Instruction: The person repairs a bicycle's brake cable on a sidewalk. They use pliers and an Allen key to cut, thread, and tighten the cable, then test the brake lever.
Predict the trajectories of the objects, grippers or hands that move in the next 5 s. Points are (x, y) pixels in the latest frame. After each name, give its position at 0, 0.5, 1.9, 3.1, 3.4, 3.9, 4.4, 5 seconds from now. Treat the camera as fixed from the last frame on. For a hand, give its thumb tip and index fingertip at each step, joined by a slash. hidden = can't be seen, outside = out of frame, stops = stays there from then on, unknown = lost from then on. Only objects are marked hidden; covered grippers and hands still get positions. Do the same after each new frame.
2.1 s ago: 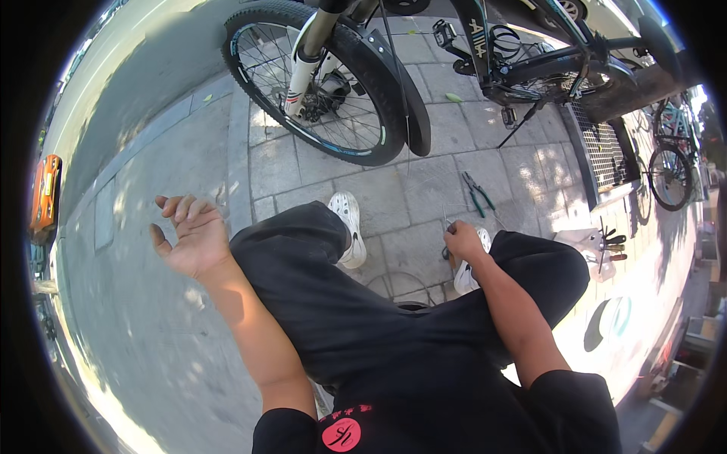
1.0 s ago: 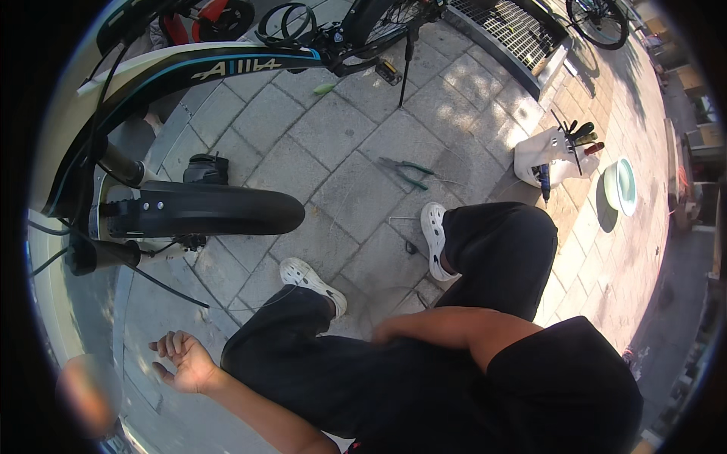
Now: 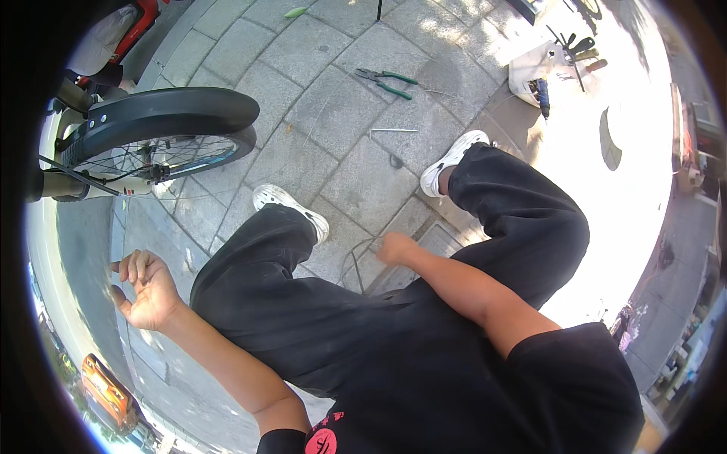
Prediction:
thin steel brake cable: (170, 197) hidden hidden hidden hidden hidden (314, 151) (362, 197)
left hand: (109, 291)/(109, 267) (102, 259)/(106, 235) (148, 263)/(155, 243) (171, 224)/(172, 196) (174, 207)/(175, 178) (163, 196)/(169, 179) (243, 237)/(233, 203) (323, 238)/(316, 218)
right hand: (379, 251)/(387, 250) (391, 202)/(393, 203) (404, 208)/(406, 204) (345, 130)/(360, 91) (245, 112)/(244, 70) (264, 68)/(260, 65) (484, 73)/(491, 70) (458, 138)/(470, 137)

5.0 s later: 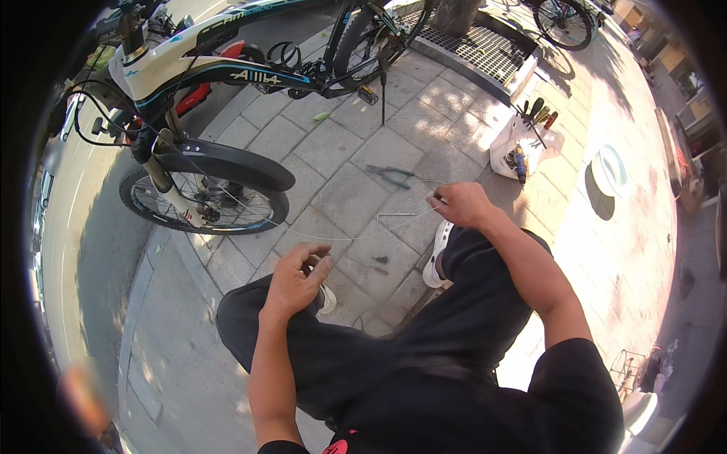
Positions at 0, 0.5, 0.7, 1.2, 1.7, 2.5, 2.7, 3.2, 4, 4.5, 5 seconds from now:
thin steel brake cable: (358, 237) (395, 222) (355, 199) (304, 228) (302, 239) (401, 207) (398, 200) hidden hidden hidden (305, 183)
left hand: (329, 262)/(326, 251) (389, 234)/(384, 225) (311, 208)/(310, 203) (220, 212)/(217, 209) (194, 224)/(190, 222) (269, 225)/(270, 210) (299, 207)/(300, 195) (282, 195)/(284, 189) (270, 178)/(265, 173) (266, 207)/(263, 194) (284, 192)/(284, 184)
right hand: (431, 201)/(443, 201) (401, 218)/(410, 218) (400, 207)/(407, 208) (374, 248)/(381, 244) (395, 268)/(395, 264) (369, 250)/(365, 245) (341, 231)/(338, 225) (309, 219)/(304, 215) (284, 180)/(281, 180) (280, 201)/(277, 200) (323, 207)/(322, 201)

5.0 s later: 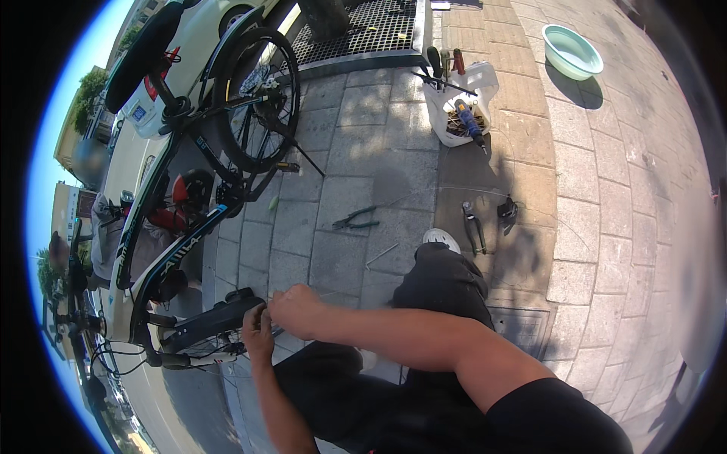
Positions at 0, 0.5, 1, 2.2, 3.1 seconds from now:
thin steel brake cable: (270, 302) (282, 299) (288, 298) (274, 336) hidden
left hand: (265, 313)/(262, 306) (274, 310)/(267, 299) (259, 329)/(248, 320) (222, 368)/(225, 360) unknown
right hand: (289, 320)/(286, 315) (299, 299)/(299, 293) (323, 282)/(328, 276) (322, 294)/(328, 289) (211, 333)/(216, 325)

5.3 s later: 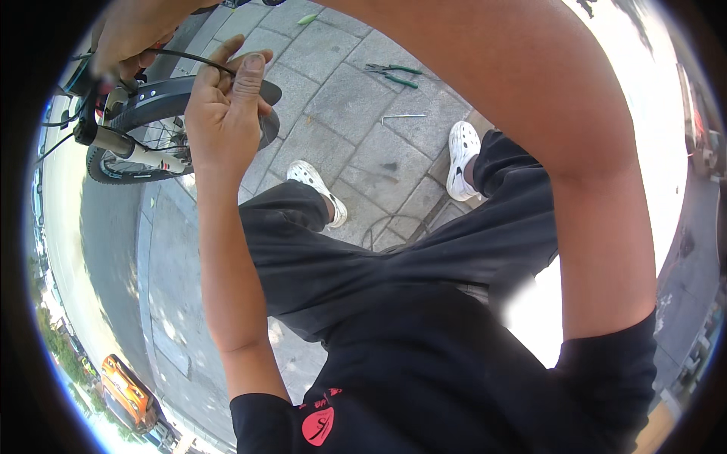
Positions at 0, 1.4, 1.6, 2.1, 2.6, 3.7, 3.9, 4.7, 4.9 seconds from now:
thin steel brake cable: hidden (421, 69) (407, 89) (421, 71) (381, 37) (396, 109) (392, 99) (402, 107) (395, 113)
black brake cable housing: (191, 57) (146, 131) stops
left hand: (257, 61)/(241, 44) (346, 101)/(331, 68) (387, 105)/(384, 79) (243, 140)/(241, 132) (359, 86)/(313, 34) (352, 137)/(349, 122) (377, 127)/(377, 121) (368, 134)/(367, 135) (360, 139)/(365, 134)
right hand: (128, 49)/(129, 43) (471, 88)/(460, 79) (436, 100)/(430, 88) (582, 54)/(575, 43) (426, 43)/(416, 36) (428, 90)/(422, 85) (421, 99)/(417, 94) (428, 87)/(428, 82) (429, 99)/(424, 90)

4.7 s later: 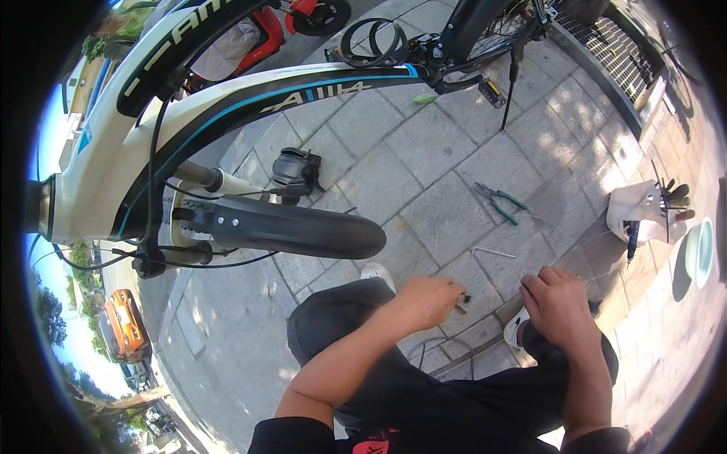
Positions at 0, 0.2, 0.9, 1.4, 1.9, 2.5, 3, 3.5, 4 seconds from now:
thin steel brake cable: (496, 293) (488, 302) (491, 288) (491, 265) (523, 257) (498, 244) (438, 307) (452, 295) hidden
round black stool with wire legs: (441, 359) (441, 359) (441, 359) (441, 359) (430, 393) (404, 414) (383, 452) (434, 435) (433, 430)
left hand: (455, 300)/(454, 295) (446, 308)/(452, 300) (432, 314)/(431, 308) (468, 286)/(468, 275) (483, 287)/(478, 282) (473, 318)/(471, 312) (445, 348)/(442, 336) (431, 349)/(430, 333) (473, 351)/(469, 328)
right hand: (528, 293)/(531, 286) (523, 312)/(524, 299) (534, 291)/(540, 290) (487, 349)/(494, 338) (443, 372)/(450, 372) (410, 410)/(411, 411) outside/(380, 453) (441, 417)/(440, 415) outside

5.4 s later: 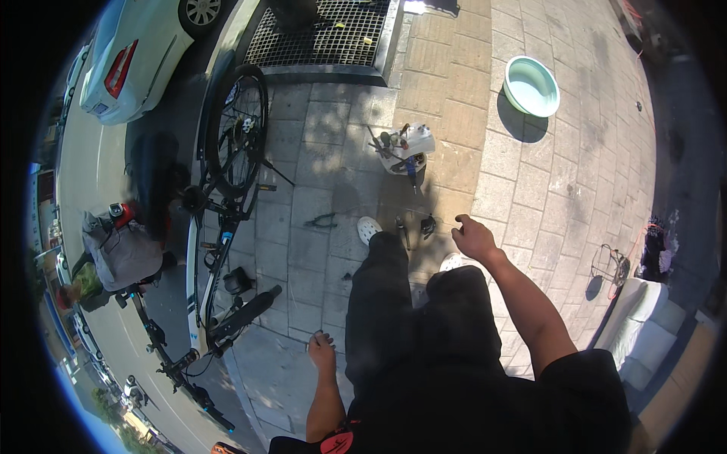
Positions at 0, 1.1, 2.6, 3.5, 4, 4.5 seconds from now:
left hand: (317, 330)/(322, 329) (335, 360)/(339, 362) (334, 309)/(342, 306) (269, 298)/(278, 293) (228, 272)/(235, 266) (218, 333)/(230, 340)
right hand: (454, 227)/(460, 216) (420, 159)/(423, 153) (470, 145)/(473, 139) (267, 89)/(276, 89) (205, 87)/(213, 89) (236, 94)/(246, 93)

